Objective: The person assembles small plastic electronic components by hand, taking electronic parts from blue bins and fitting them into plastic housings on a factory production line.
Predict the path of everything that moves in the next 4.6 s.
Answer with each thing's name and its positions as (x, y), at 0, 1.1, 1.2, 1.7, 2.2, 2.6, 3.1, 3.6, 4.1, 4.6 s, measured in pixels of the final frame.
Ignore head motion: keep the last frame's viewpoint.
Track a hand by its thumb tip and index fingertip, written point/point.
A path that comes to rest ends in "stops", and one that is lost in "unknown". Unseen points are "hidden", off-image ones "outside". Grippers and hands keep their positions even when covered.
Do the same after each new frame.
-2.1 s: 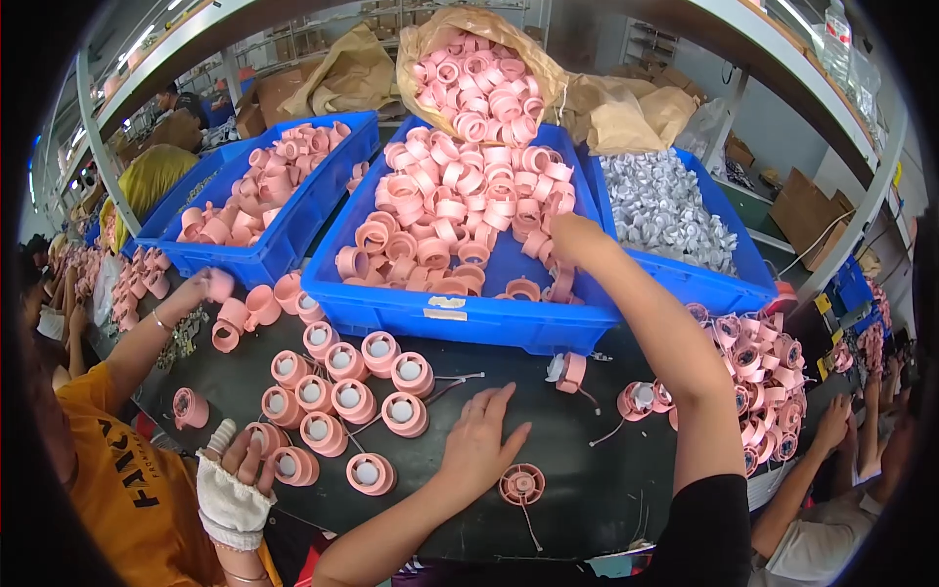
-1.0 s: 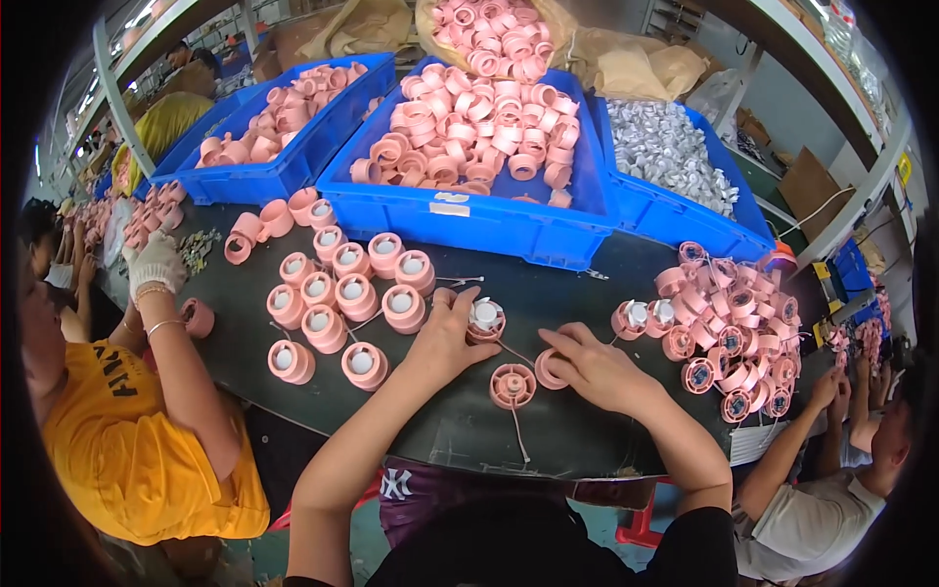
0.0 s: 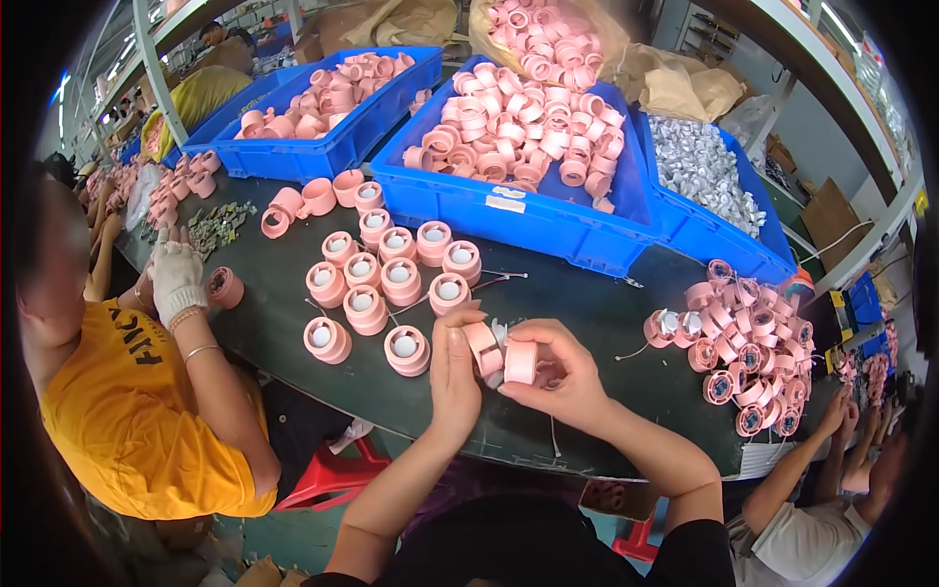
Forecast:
pink motor housing with white fan: (484, 349) (473, 387) (472, 387) (465, 388) (499, 366) (472, 358) (454, 319) stops
pink plastic ring cover: (521, 362) (502, 389) (501, 389) (492, 390) (507, 388) (488, 369) (455, 311) stops
pink motor housing with white fan: (662, 326) (662, 326) (662, 326) (662, 326) (662, 326) (662, 326) (662, 326) (659, 327) (626, 309) (577, 379)
pink plastic ring cover: hidden hidden hidden hidden hidden hidden hidden (654, 228) (647, 394) (594, 381)
left hand: (459, 332)/(479, 315) (454, 370)/(484, 344) (452, 371)/(483, 343) (516, 414)/(483, 333) (503, 422)/(482, 358) (472, 371)/(451, 331) (497, 343)/(481, 314) (656, 352)/(648, 304) (615, 335)/(625, 285) (560, 419)/(579, 325)
right hand: (510, 389)/(516, 335) (502, 417)/(502, 366) (503, 419)/(502, 369) (501, 418)/(501, 368) (518, 413)/(506, 349) (548, 307)/(551, 278) (574, 222)/(586, 209) (641, 229)/(647, 222) (626, 406)/(644, 364) (560, 410)/(572, 356)

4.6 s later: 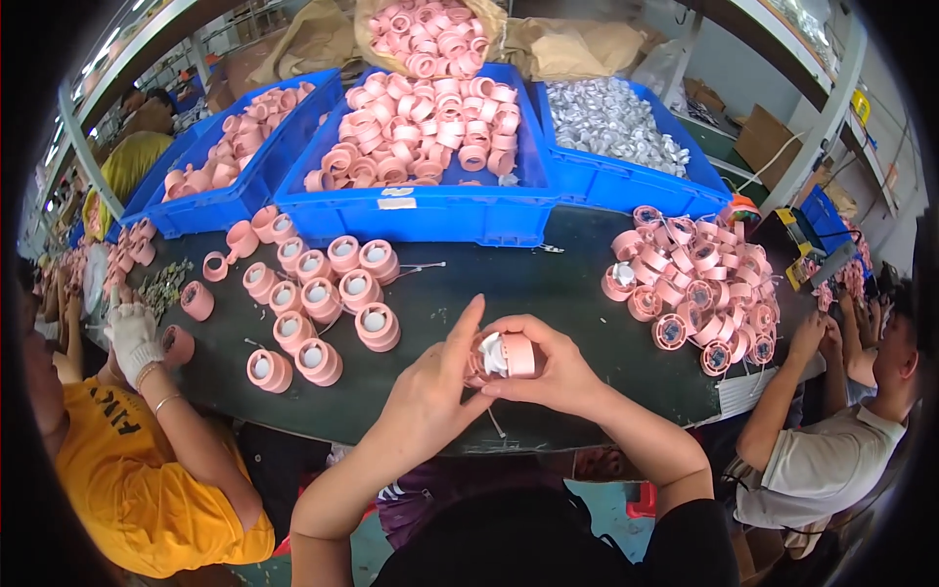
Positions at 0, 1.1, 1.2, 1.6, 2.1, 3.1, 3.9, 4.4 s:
pink motor housing with white fan: (486, 357) (408, 404) (408, 405) (400, 411) (394, 419) (395, 431) (392, 424) (393, 423)
pink plastic ring cover: (519, 355) (476, 386) (470, 383) (436, 402) (431, 410) (429, 427) stops
left hand: (493, 400)/(479, 303) (378, 395)/(408, 370) (381, 398)/(413, 373) (392, 405)/(413, 380) (429, 428)/(405, 387) (434, 458)/(402, 400) (394, 439)/(405, 391) (409, 437)/(403, 394)
right hand: (492, 391)/(491, 335) (471, 402)/(461, 352) (466, 400)/(459, 356) (434, 413)/(442, 376) (441, 438)/(430, 382) (440, 449)/(429, 399) stops

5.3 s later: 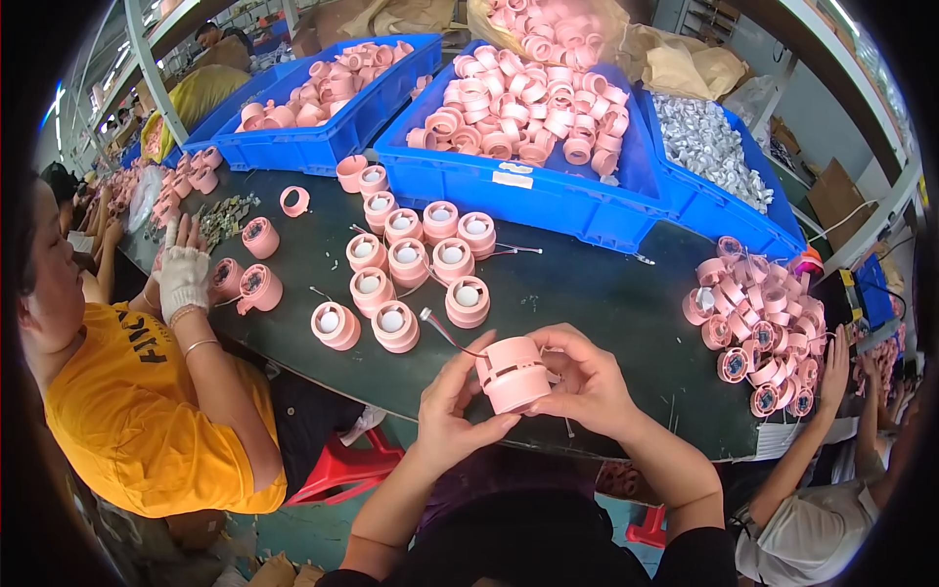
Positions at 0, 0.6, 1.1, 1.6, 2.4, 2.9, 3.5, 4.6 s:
pink motor housing with white fan: (508, 361) (504, 359) (435, 311) (428, 304) stops
pink plastic ring cover: (516, 386) (510, 380) (439, 306) (427, 295) stops
pink motor housing with white fan: (700, 304) (700, 304) (700, 304) (700, 304) (700, 304) (700, 304) (700, 304) (661, 314)
pink plastic ring cover: hidden hidden hidden hidden hidden (652, 161) (607, 387) (613, 361)
pink wired housing without fan: (556, 362) (556, 362) (556, 362) (522, 344) (470, 317) (474, 313) (521, 347) (577, 295)
left hand: (516, 418)/(489, 341) (499, 391)/(484, 338) (441, 309)/(419, 294) (606, 386)/(583, 346) (537, 332)/(505, 291) (532, 325)/(489, 275) (525, 348)/(535, 325) (554, 280)/(549, 268)
right hand: (532, 409)/(527, 339) (521, 389)/(523, 348) (584, 158)/(591, 151) (577, 170)/(579, 174) (577, 174)/(577, 164) (611, 167)/(609, 136) (598, 401)/(604, 363) (646, 327)/(653, 298)

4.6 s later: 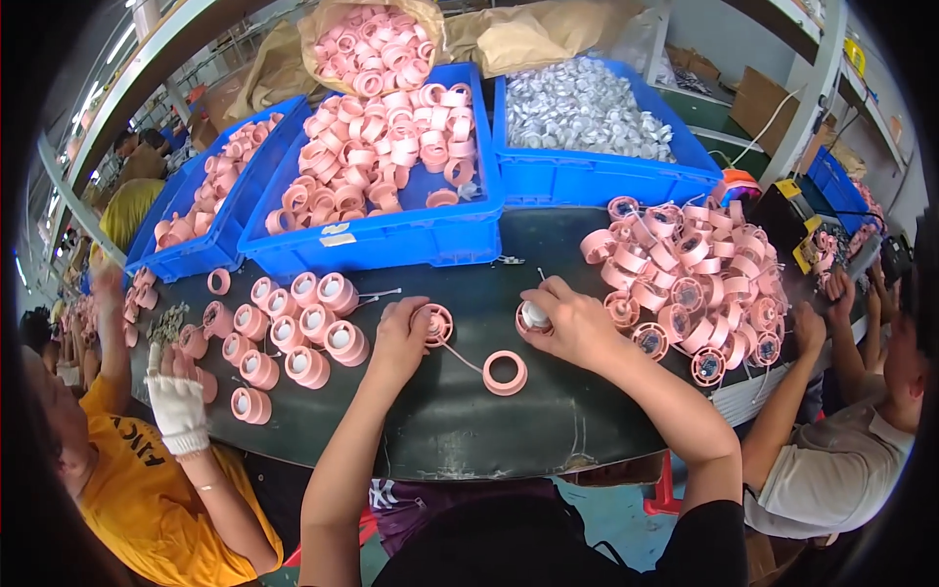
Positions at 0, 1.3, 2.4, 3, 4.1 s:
pink motor housing with white fan: (534, 316) (335, 440) (318, 473) (326, 476) (300, 450)
pink plastic ring cover: (505, 373) (428, 431) (400, 468) (392, 486) (374, 439)
pink wired housing without fan: (431, 324) (406, 336) stops
left hand: (423, 311)/(420, 299) (329, 428)/(354, 396) (344, 482)/(350, 443) (367, 525)/(342, 425) (345, 464)/(325, 414)
right hand: (534, 328)/(531, 297) (417, 460)/(392, 444) (388, 490)/(362, 450) (397, 507)/(361, 439) (368, 473)/(338, 422)

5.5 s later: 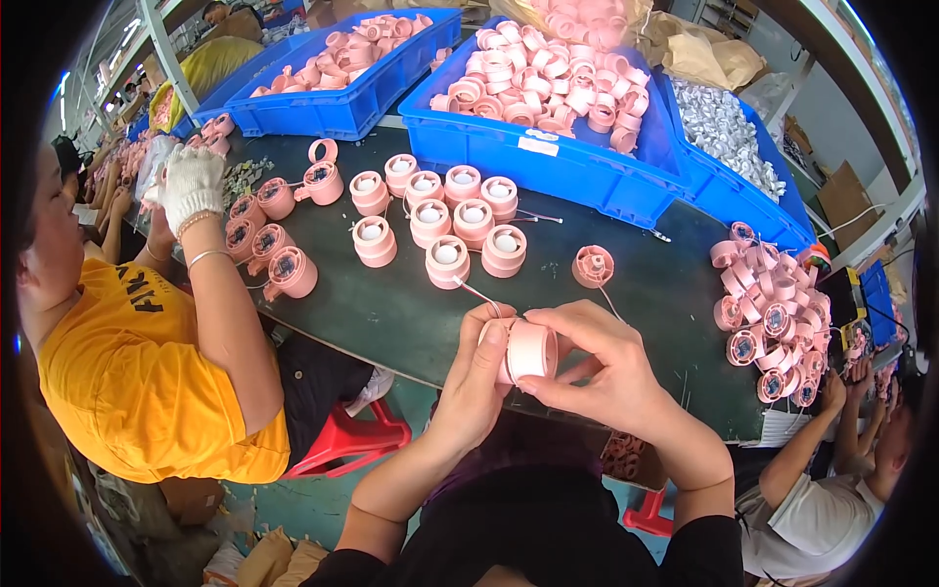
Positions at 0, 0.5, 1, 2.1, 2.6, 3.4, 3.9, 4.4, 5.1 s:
pink motor housing with white fan: (499, 349) (497, 355) (488, 385) (494, 401) (510, 391) (402, 264) stops
pink plastic ring cover: (533, 354) (535, 365) (535, 398) (511, 425) (511, 418) (398, 257) stops
bunch of pink wired housings: (759, 333) (759, 333) (759, 333) (759, 333) (759, 333) (759, 333) (768, 318) (735, 316) (712, 322)
left hand: (488, 324)/(508, 307) (489, 345)/(505, 315) (489, 393)/(498, 347) (504, 471)/(503, 348) (504, 432)/(482, 366) (410, 257)/(380, 228) (519, 283)/(538, 245) (691, 345)/(730, 288) (669, 328)/(686, 268)
right hand: (531, 381)/(532, 315) (529, 396)/(538, 329) (529, 420)/(539, 371) (527, 450)/(516, 363) (525, 440)/(528, 369) (596, 300)/(623, 253) (738, 312)/(767, 285) (724, 339)/(757, 311) (623, 466)/(624, 470)

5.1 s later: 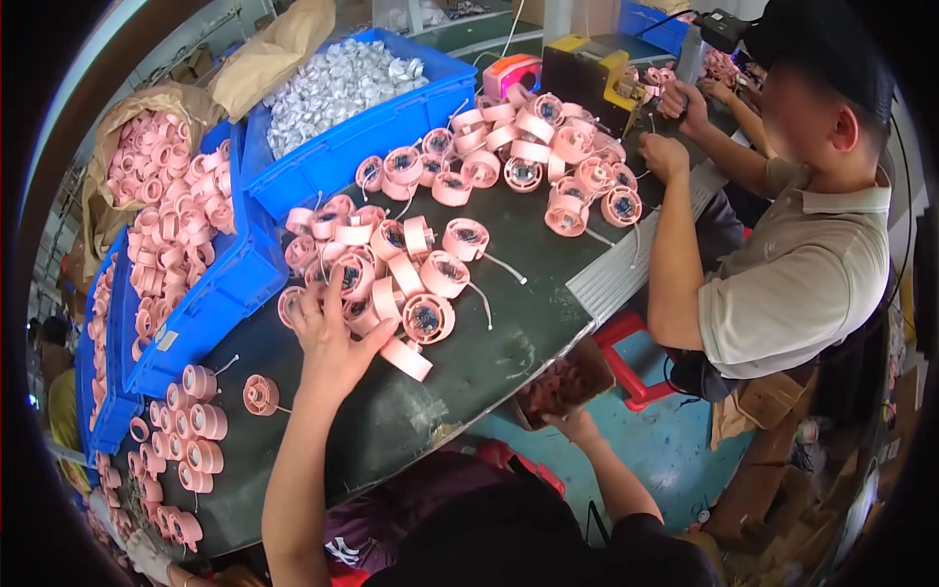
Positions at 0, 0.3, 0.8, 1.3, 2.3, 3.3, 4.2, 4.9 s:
cardboard box of pink parts: (559, 387) (556, 382) (532, 411) (540, 415) stops
bunch of pink wired housings: (403, 286) (418, 282) (429, 284) (422, 278) (465, 293) (530, 313) (556, 405) hidden
left hand: (381, 329)/(336, 274) (436, 366)/(392, 286) (469, 337)/(433, 272) (453, 347)/(411, 271) (495, 359)/(481, 282) (542, 355)/(561, 336) (570, 405)/(551, 374) (570, 238)/(528, 151)
right hand: (542, 412)/(553, 408) (547, 395)/(560, 399) (555, 446)/(562, 438) (516, 319)/(540, 286) (492, 254)/(471, 240) (583, 269)/(534, 252) (580, 392)/(563, 392) (570, 156)/(589, 144)

